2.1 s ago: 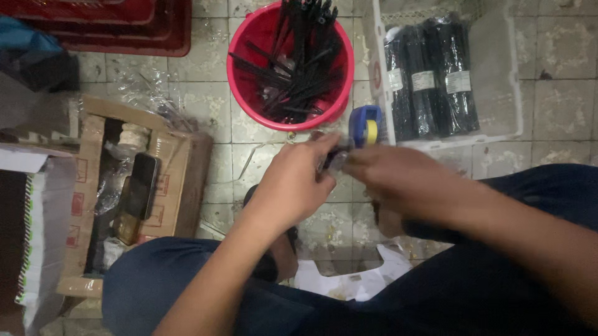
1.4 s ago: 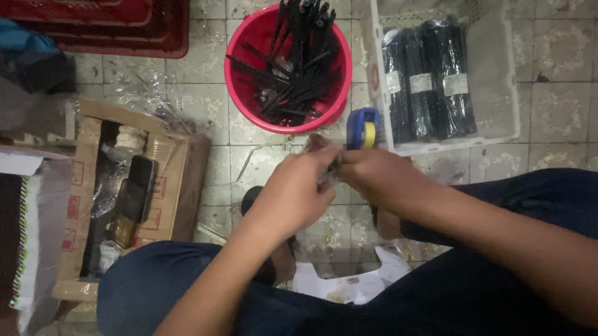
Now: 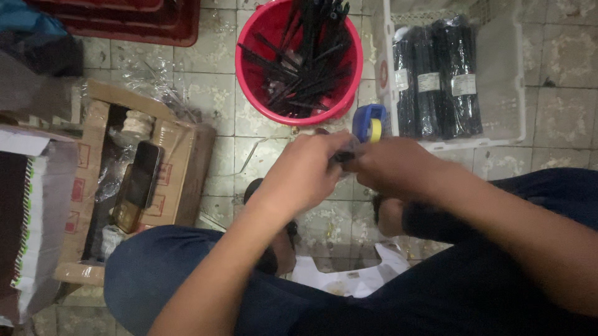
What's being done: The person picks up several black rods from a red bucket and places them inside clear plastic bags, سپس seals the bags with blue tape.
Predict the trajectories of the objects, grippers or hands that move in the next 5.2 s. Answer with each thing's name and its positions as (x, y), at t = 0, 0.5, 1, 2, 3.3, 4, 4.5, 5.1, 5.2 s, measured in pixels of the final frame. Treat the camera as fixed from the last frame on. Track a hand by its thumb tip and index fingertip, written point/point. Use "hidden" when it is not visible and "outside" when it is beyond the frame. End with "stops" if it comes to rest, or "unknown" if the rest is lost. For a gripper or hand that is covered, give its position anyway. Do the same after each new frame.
clear plastic bag of black rods: (344, 155) (346, 154) (346, 153) (348, 157) (333, 132) (340, 134) stops
left hand: (332, 167)/(352, 148) (331, 170)/(352, 144) (329, 165)/(351, 137) (334, 174)/(347, 158) (309, 141)/(326, 107) (323, 147)/(348, 110) (330, 140)/(328, 120) (308, 150)/(324, 128) (306, 146)/(323, 126)
right hand: (365, 175)/(358, 171) (369, 175)/(366, 176) (372, 176)/(352, 166) (371, 166)/(378, 161) (367, 139)/(370, 142) (365, 137)/(370, 139) (370, 143)/(364, 147) (376, 101)/(357, 85) (375, 85)/(358, 67)

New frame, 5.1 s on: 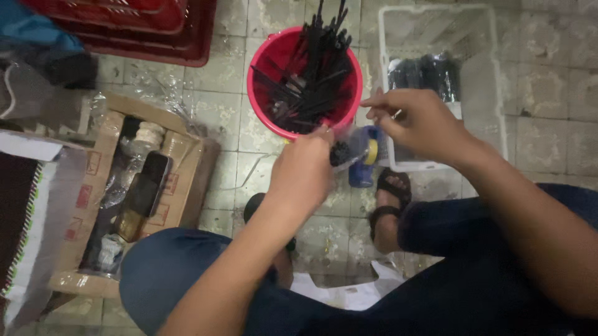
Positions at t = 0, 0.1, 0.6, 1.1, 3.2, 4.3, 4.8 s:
clear plastic bag of black rods: (344, 152) (346, 152) (344, 150) (348, 151) (358, 158) (353, 165) (353, 156)
small bunch of black rods: hidden hidden hidden (322, 73) (471, 149) hidden hidden
left hand: (317, 161)/(331, 143) (316, 157)/(330, 140) (318, 156)/(327, 139) (318, 163)/(332, 150) (345, 175)/(353, 136) (346, 177)/(351, 141) (345, 174)/(348, 139)
right hand: (379, 119)/(363, 105) (378, 105)/(364, 90) (324, 91)/(330, 35) (331, 71)/(339, 70) (492, 153)/(471, 141) (359, 164)/(342, 158) (379, 166)/(366, 155)

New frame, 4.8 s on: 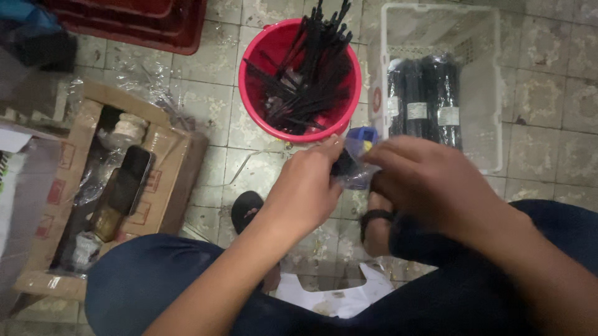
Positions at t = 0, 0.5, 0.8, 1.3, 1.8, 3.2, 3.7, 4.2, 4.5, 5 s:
clear plastic bag of black rods: (349, 165) (349, 162) (343, 161) (340, 159) (341, 157) (350, 153) (350, 150) (347, 149) (343, 148) (348, 153)
left hand: (339, 183)/(344, 145) (348, 192)/(356, 153) (346, 191)/(358, 154) (342, 192)/(359, 152) (342, 185)/(359, 148) (341, 167)/(350, 129) (338, 166)/(351, 130) (333, 166)/(345, 128) (329, 162)/(341, 128) (327, 158)/(345, 145)
right hand: (376, 177)/(362, 165) (366, 215)/(350, 184) (359, 215)/(358, 209) (354, 208)/(341, 183) (365, 202)/(350, 169) (369, 182)/(374, 184) (366, 173)/(367, 181) (365, 174)/(361, 176) stops

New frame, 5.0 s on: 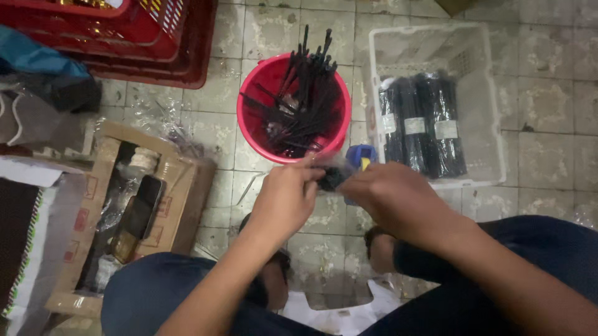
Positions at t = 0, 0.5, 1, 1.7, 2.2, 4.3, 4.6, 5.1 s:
clear plastic bag of black rods: (331, 177) (324, 181) (332, 189) (330, 187) (339, 190) (322, 197) stops
small bunch of black rods: hidden hidden hidden hidden (324, 88) (449, 204) (368, 213) (332, 211)
left hand: (311, 183)/(329, 170) (305, 189)/(315, 174) (308, 194)/(314, 191) (330, 209)/(321, 187) (315, 193)/(324, 190) (304, 214)/(316, 185) (301, 217)/(319, 179) (301, 217)/(318, 192)
right hand: (351, 199)/(345, 201) (351, 174)/(338, 162) (360, 103)/(356, 83) (327, 76)/(332, 67) (341, 65)/(338, 61) (538, 182)/(513, 182) (432, 250)/(401, 217) (390, 261)/(358, 225)

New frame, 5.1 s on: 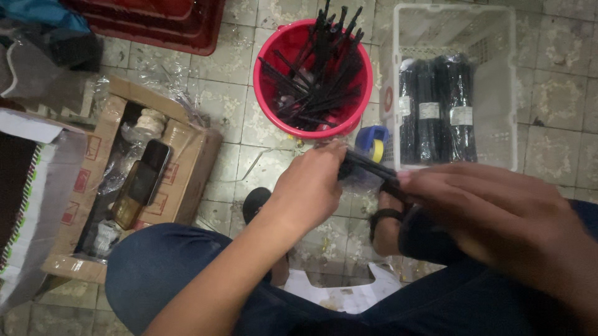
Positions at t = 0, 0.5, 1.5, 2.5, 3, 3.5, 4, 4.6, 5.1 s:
clear plastic bag of black rods: (348, 168) (350, 167) (359, 155) (351, 153) (351, 152) (345, 148) (349, 149) (398, 162) (375, 118)
small bunch of black rods: (374, 169) (355, 166) hidden hidden hidden hidden hidden hidden hidden
left hand: (325, 183)/(343, 159) (326, 183)/(345, 163) (349, 168)/(355, 133) (346, 167)/(356, 141) (346, 170)/(350, 135) (337, 156)/(344, 128) (338, 151)/(352, 129) (358, 171)/(337, 65) (406, 172)/(384, 153)
right hand: (433, 223)/(406, 182) (380, 198)/(364, 176) (375, 163)/(381, 158) (352, 174)/(344, 154) (351, 166)/(346, 153) (356, 146)/(349, 139) (361, 162)/(350, 147) (419, 146)/(468, 166) (529, 96)/outside

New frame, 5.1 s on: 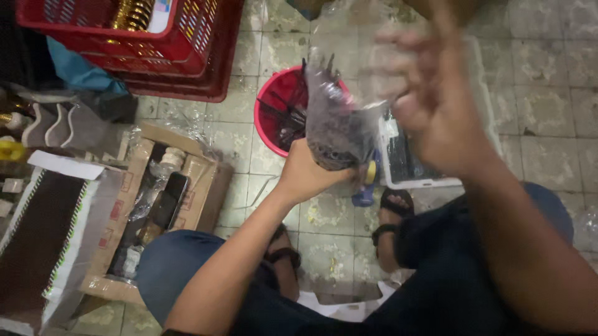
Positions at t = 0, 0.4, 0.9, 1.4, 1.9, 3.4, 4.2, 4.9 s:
clear plastic bag of black rods: (335, 131) (329, 148) (334, 171) (333, 172) (331, 173) (330, 168) (327, 168) (330, 163)
left hand: (363, 170)/(347, 158) (345, 172)/(330, 149) (346, 191)/(328, 155) (330, 182)/(322, 168) (326, 179)/(320, 163) (313, 174)/(319, 159) (315, 170)/(317, 156) (330, 152)/(326, 144)
right hand: (390, 98)/(414, 8) (338, 131)/(327, 137) (335, 155)/(333, 151) (334, 166)/(334, 162) (328, 167)/(331, 162) (338, 160)/(334, 155) (338, 162)/(337, 159) (339, 145)/(339, 148)

